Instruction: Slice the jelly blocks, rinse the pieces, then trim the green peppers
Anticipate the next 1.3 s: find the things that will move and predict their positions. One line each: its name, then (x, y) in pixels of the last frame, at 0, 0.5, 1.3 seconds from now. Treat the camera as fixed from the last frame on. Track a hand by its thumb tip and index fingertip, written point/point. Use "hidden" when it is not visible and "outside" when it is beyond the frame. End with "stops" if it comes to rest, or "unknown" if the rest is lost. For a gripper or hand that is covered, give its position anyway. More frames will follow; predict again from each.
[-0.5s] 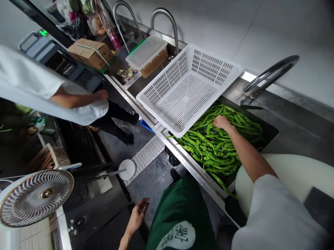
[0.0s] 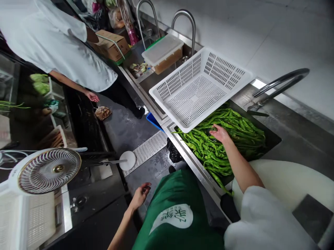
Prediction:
left hand: (151, 187)/(151, 186) (145, 192)/(146, 189) (145, 185)/(147, 182)

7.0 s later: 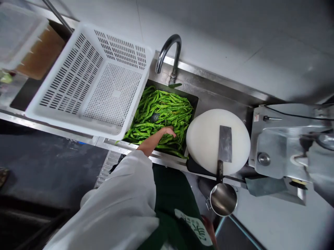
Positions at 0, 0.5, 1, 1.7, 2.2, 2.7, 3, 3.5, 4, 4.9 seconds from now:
steel cleaver: (225, 146) (225, 146) (225, 146) (225, 146) (225, 146) (227, 144) (240, 149) (185, 139) (194, 126) (231, 153)
bunch of green peppers: hidden (170, 108) (175, 103) (181, 90) (196, 106) (188, 113) (183, 117) (147, 134) (112, 159) (179, 128)
left hand: (176, 136)/(176, 132) (176, 118)/(174, 114) (193, 114)/(186, 113) (199, 112)/(190, 108) (212, 121)/(202, 113) unknown

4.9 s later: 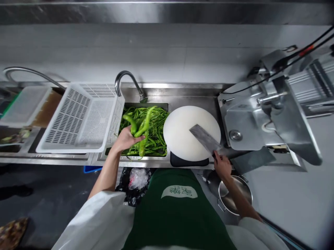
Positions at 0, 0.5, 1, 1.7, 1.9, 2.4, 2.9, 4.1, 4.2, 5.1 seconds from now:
steel cleaver: (206, 140) (209, 152) (218, 161) (221, 157) (221, 156) (217, 152) (195, 153) (191, 150) (190, 150) (188, 146)
bunch of green peppers: (139, 128) (198, 123) (190, 123) stops
long green pepper with curled tip: hidden hidden (198, 142) (205, 141) (204, 143) (200, 144) (200, 142) (197, 141) stops
long slender green pepper: hidden (207, 127) (207, 135) (205, 136) (196, 132) stops
left hand: (146, 137)/(140, 134) (195, 129)/(194, 120) (188, 141)/(190, 138) (191, 144)/(191, 141) (191, 146)/(191, 143) (182, 147)/(182, 146) (183, 152)/(180, 147) (181, 149)/(180, 152) (181, 149)/(179, 152) (172, 136)/(170, 137)
right hand: (216, 159)/(215, 151) (213, 174)/(216, 163) (224, 186)/(225, 175) (226, 180)/(224, 173) (226, 178)/(223, 174) (223, 175)/(222, 177) (204, 174)/(205, 177) (198, 168)/(199, 170) (199, 168)/(200, 170) (195, 164)/(196, 167)

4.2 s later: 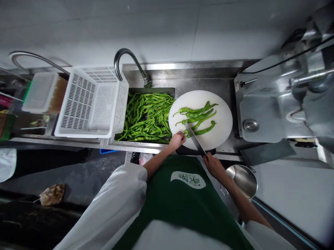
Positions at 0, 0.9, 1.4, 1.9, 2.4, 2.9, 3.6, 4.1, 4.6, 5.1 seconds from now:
steel cleaver: (196, 140) (194, 136) (189, 130) (188, 129) (188, 131) (189, 133) (193, 129) (185, 125) (180, 128) (177, 130)
left hand: (186, 138)/(184, 141) (177, 124)/(175, 125) (177, 127)/(176, 127) (177, 126)/(176, 127) (176, 129)/(176, 129) (176, 136)/(175, 136) (139, 161)/(135, 161) (182, 136)/(161, 112) (159, 124)/(140, 107) (145, 117)/(126, 104)
right hand: (204, 158)/(205, 160) (200, 154)/(201, 158) (196, 148)/(197, 152) (195, 147)/(196, 150) (195, 146)/(196, 149) (198, 150)/(198, 153) (198, 145)/(205, 150) (191, 149)/(198, 157) (186, 151)/(195, 159) (184, 153)/(194, 160)

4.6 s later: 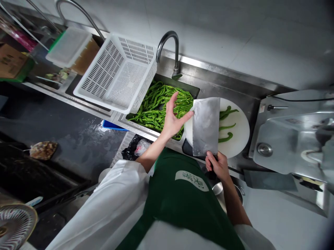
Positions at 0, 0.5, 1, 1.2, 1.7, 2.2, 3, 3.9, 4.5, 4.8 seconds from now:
steel cleaver: (206, 127) (203, 129) (229, 146) (230, 151) (220, 150) (202, 136) (201, 140) (201, 128) (200, 121) (201, 121)
left hand: (194, 116)/(180, 93) (181, 104)/(166, 86) (186, 118)/(187, 117) (203, 120)/(203, 120) (198, 119)/(199, 121) (189, 125)/(190, 127) (187, 120)/(190, 120) stops
right hand: (207, 152)/(211, 162) (205, 153)/(210, 162) (226, 166)/(227, 174) (227, 171)/(225, 176) (220, 170)/(219, 174) (207, 155)/(208, 159) (205, 158)/(206, 162) (207, 146)/(209, 149) (205, 138)/(207, 140) (208, 139)/(211, 141)

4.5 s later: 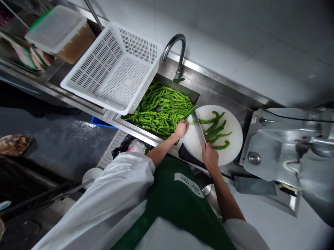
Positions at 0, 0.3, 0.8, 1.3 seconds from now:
steel cleaver: (199, 128) (200, 128) (198, 128) (225, 136)
left hand: (188, 125)/(189, 126) (188, 125)/(189, 127) (186, 125)/(188, 128) (139, 151)/(138, 149)
right hand: (203, 145)/(205, 147) (206, 147)/(208, 149) (203, 143)/(205, 145) (222, 156)/(221, 160)

